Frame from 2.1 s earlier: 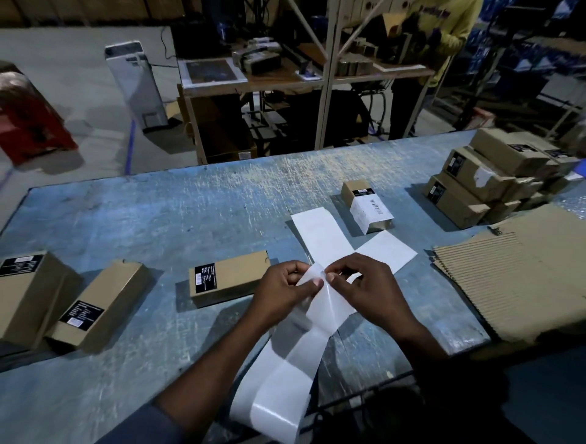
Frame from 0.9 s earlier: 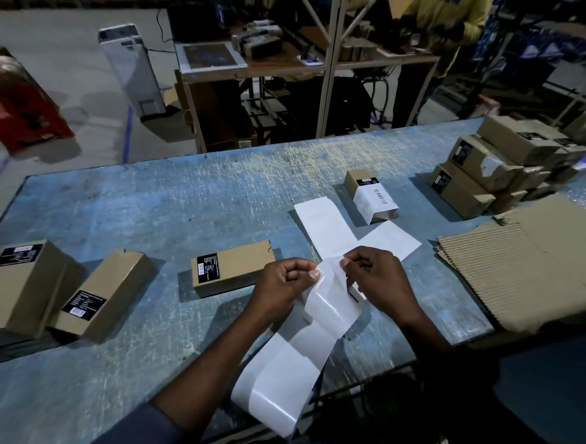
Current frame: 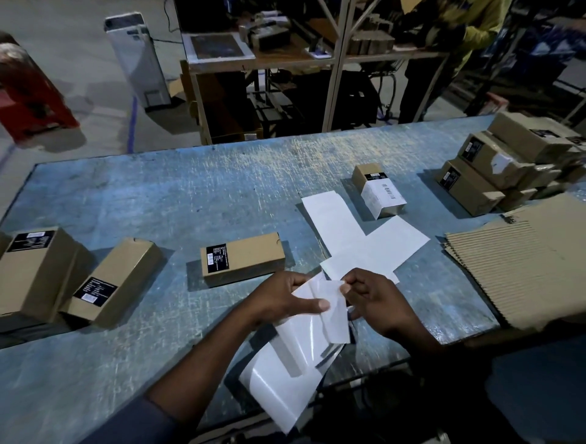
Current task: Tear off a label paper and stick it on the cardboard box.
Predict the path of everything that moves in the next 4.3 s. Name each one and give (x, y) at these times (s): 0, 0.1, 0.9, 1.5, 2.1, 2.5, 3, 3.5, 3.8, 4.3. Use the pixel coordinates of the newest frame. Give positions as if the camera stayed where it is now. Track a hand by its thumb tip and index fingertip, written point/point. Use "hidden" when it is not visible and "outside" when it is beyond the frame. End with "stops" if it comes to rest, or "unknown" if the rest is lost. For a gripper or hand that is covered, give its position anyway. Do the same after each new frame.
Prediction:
white barcode shipping label: (334, 309) (338, 309) (334, 322) (334, 333) (409, 304) (329, 266) (268, 256) (275, 252) (262, 252) (254, 255)
long white strip of label paper: (307, 325) (307, 328) (290, 337) (288, 342) (301, 328) (292, 325) stops
left hand: (328, 304)/(324, 295) (321, 311)/(317, 299) (287, 314)/(306, 295) (288, 317)/(307, 292) (293, 316)/(311, 290) (335, 305)/(325, 247) (260, 269)/(268, 260) (235, 256)/(240, 256) (220, 254)/(220, 250) (225, 257)/(222, 252)
right hand: (342, 285)/(344, 293) (349, 286)/(351, 294) (358, 305)/(359, 313) (369, 326)/(365, 330) (455, 309)/(444, 310) (356, 248)/(353, 252) (320, 228)/(311, 234) (291, 245)/(293, 253) (274, 243)/(280, 249) (264, 245)/(273, 248)

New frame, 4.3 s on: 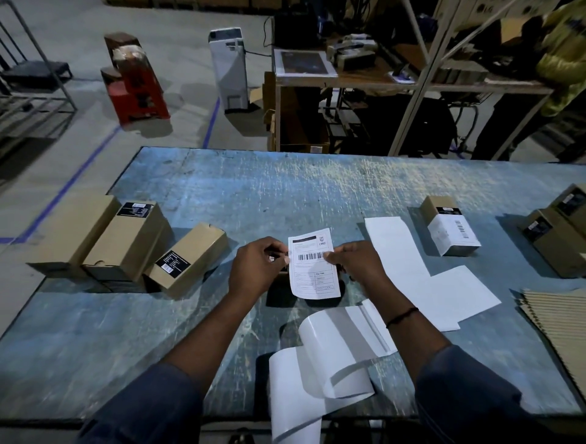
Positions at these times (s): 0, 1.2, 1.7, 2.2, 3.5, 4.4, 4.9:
small cardboard box with black sticker: (300, 267) (302, 266) (299, 260) (300, 259) (300, 252) (299, 242) (298, 243)
white barcode shipping label: (313, 264) (313, 266) (310, 270) (312, 269) (312, 249) (309, 240) (308, 239)
left hand: (287, 260)/(285, 254) (283, 259)/(291, 245) (297, 258)/(296, 245) (296, 257)/(287, 248) (298, 244)/(298, 238) (295, 253)/(302, 233) (295, 253)/(302, 233)
right hand: (324, 257)/(333, 262) (330, 258)/(336, 268) (312, 258)/(307, 244) (311, 261)/(327, 261) (318, 280)/(314, 235) (323, 254)/(318, 229) (327, 249)/(325, 241)

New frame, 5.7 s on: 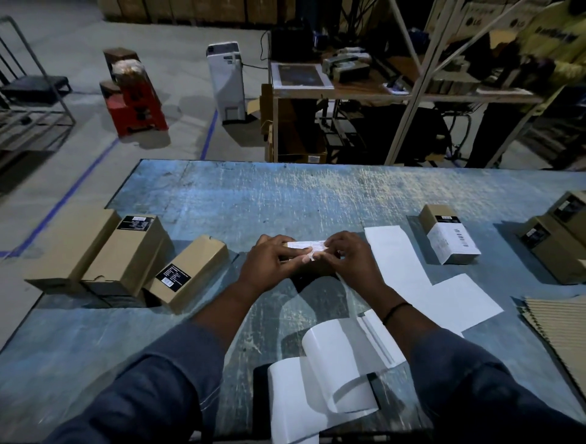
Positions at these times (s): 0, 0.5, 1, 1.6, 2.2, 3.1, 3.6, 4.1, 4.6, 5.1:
small cardboard box with black sticker: (302, 256) (301, 258) (304, 256) (304, 260) (303, 260) (305, 261) (305, 282) (302, 284) (318, 271) (463, 212)
white barcode shipping label: (308, 249) (310, 251) (311, 250) (311, 253) (311, 253) (311, 257) (312, 282) (311, 283) (322, 272) (466, 215)
left hand: (308, 258)/(308, 249) (293, 256)/(304, 244) (308, 260)/(306, 248) (294, 262)/(293, 244) (289, 241)/(292, 246) (295, 264)/(294, 247) (291, 301)/(296, 278) (292, 300)/(292, 261) (299, 285)/(303, 242) (321, 276)/(321, 255)
right hand: (319, 255)/(327, 256) (333, 260)/(329, 254) (312, 258)/(328, 252) (335, 257)/(331, 251) (328, 243)/(328, 244) (334, 263)/(336, 243) (337, 301)/(339, 280) (311, 302)/(307, 264) (320, 286)/(324, 252) (455, 222)/(474, 213)

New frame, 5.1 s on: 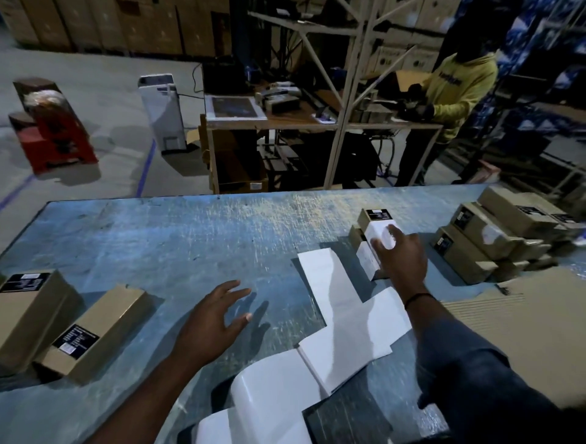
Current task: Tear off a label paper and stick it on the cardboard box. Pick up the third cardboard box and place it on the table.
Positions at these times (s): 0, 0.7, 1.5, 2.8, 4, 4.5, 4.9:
small cardboard box with black sticker: (94, 332) (94, 332) (103, 317) (231, 307) stops
long white strip of label paper: (298, 380) (298, 380) (331, 376) (305, 396) (355, 391) (343, 377) (329, 370)
left hand: (249, 313)/(249, 290) (240, 330)/(243, 326) (119, 344)/(115, 315) (200, 326)/(199, 279) (339, 358)/(337, 368) (349, 329)/(343, 327) (313, 351)/(328, 340)
right hand: (373, 241)/(388, 231) (346, 256)/(358, 245) (315, 358)/(307, 346) (260, 315)/(262, 292) (344, 351)/(345, 341) (349, 330)/(341, 303) (380, 326)/(394, 294)

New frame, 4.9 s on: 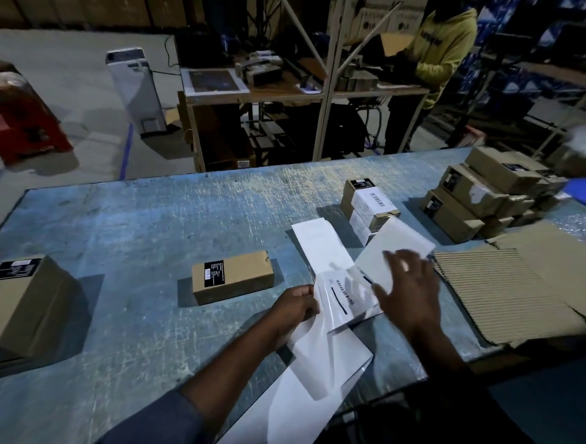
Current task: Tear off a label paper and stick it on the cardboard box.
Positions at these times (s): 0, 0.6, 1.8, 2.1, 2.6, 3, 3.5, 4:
white barcode shipping label: (339, 297) (327, 293) (361, 284) (354, 291) (348, 297) (341, 299) (360, 287) (394, 283)
long white strip of label paper: (330, 330) (322, 327) (354, 314) (347, 315) (343, 321) (337, 322) (326, 309) (331, 303)
left hand: (313, 313)/(327, 303) (304, 310)/(313, 296) (352, 290)/(350, 278) (334, 288)/(344, 280) (339, 288)/(339, 285) (332, 289)/(333, 288) (316, 285)/(316, 283) (305, 293)/(304, 294)
right hand: (375, 285)/(388, 254) (358, 283)/(352, 269) (352, 288)/(364, 285) (351, 292)/(359, 291) (347, 291)/(352, 295) (344, 292)/(347, 297) (372, 285)/(369, 290) (422, 277)/(422, 287)

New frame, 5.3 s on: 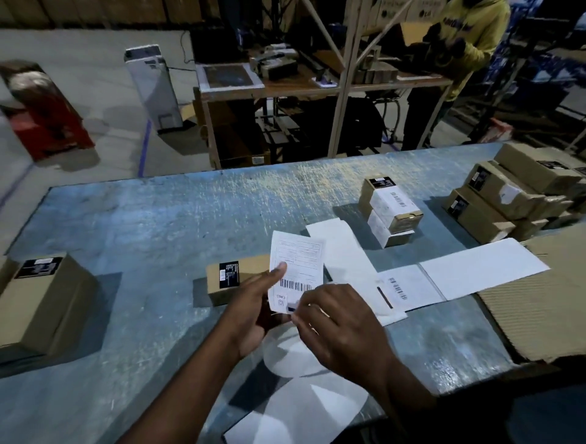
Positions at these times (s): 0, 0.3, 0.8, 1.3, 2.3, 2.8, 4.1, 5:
small cardboard box with black sticker: (240, 278) (240, 278) (240, 278) (240, 278) (240, 278) (240, 278) (240, 278) (252, 277)
white barcode shipping label: (296, 271) (270, 294) (277, 267) (274, 273) (268, 262) (269, 265) (264, 274) (266, 275)
left hand: (284, 267)/(297, 269) (264, 284)/(268, 277) (266, 292)/(259, 269) (257, 256)/(259, 207) (240, 266)/(240, 265) (230, 266)/(230, 264) (241, 268)/(231, 268) (245, 266)/(253, 251)
right hand: (298, 312)/(302, 311) (315, 289)/(310, 286) (293, 268)/(301, 253) (295, 247)/(299, 220) (289, 259)/(290, 253) (287, 260)/(291, 248) (282, 264)/(290, 251) (281, 265)/(273, 251)

